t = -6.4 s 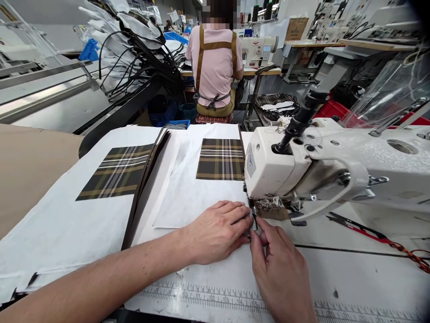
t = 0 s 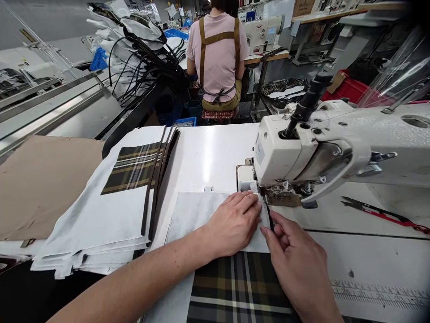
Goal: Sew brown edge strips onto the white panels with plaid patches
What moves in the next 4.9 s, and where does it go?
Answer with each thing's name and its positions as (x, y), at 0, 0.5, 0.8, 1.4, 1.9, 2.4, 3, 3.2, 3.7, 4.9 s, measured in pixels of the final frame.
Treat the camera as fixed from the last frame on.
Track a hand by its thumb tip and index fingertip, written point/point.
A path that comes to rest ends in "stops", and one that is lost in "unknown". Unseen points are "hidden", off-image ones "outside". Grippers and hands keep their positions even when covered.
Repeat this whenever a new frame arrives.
white panel with plaid patch: (215, 283) (215, 274) (216, 267) (218, 272) (217, 271) (219, 252) (219, 231) (220, 228) (218, 216) (217, 197)
left hand: (261, 219)/(263, 204) (260, 222)/(264, 204) (260, 216)/(263, 200) (200, 240)/(197, 220) unknown

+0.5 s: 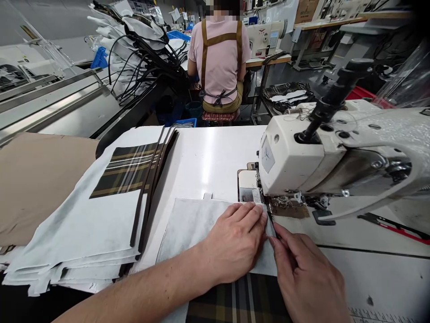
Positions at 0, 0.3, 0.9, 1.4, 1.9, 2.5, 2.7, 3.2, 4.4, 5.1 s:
white panel with plaid patch: (212, 296) (214, 288) (216, 294) (214, 292) (217, 268) (218, 243) (219, 240) (217, 226) (216, 204) (214, 184)
left hand: (264, 234)/(268, 214) (264, 228)/(267, 209) (196, 254)/(194, 229) unknown

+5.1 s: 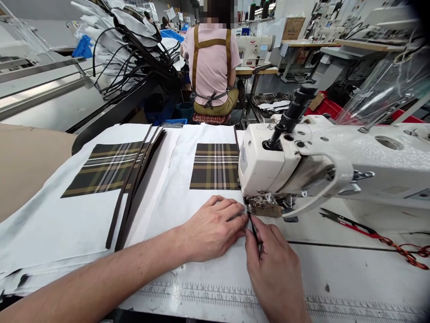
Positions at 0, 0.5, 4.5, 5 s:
white panel with plaid patch: (198, 186) (199, 172) (63, 211) (63, 211)
white panel with plaid patch: hidden hidden (172, 250) (180, 296)
left hand: (246, 232)/(248, 219) (244, 229)/(250, 219) (205, 191)/(202, 193) (238, 228)/(238, 219)

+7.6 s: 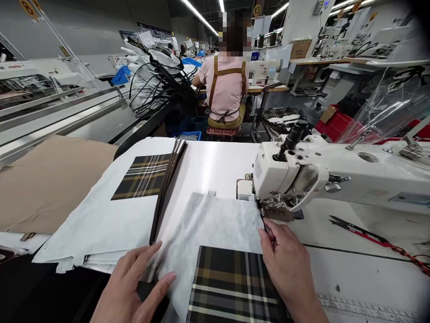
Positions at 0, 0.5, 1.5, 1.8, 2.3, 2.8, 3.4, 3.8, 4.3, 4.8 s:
white panel with plaid patch: (215, 280) (216, 270) (217, 248) (217, 241) (220, 227) (219, 218) (218, 208) (216, 199) (217, 187) (218, 178)

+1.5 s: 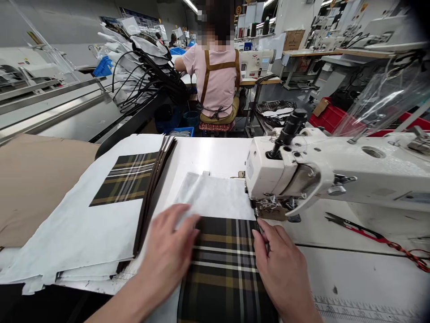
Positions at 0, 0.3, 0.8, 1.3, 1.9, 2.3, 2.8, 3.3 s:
white panel with plaid patch: (208, 254) (208, 247) (211, 231) (210, 221) (209, 210) (207, 200) (207, 187) (208, 177)
left hand: (194, 228)/(200, 217) (252, 239)/(256, 224) (252, 237)/(255, 220) (251, 236)/(254, 220) (252, 236)/(255, 220) (251, 233)/(255, 221) (246, 232)/(256, 222) (250, 230)/(256, 221)

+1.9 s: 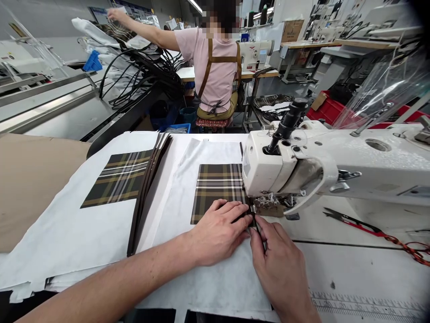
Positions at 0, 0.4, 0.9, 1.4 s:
white panel with plaid patch: (205, 209) (203, 199) (203, 186) (204, 175)

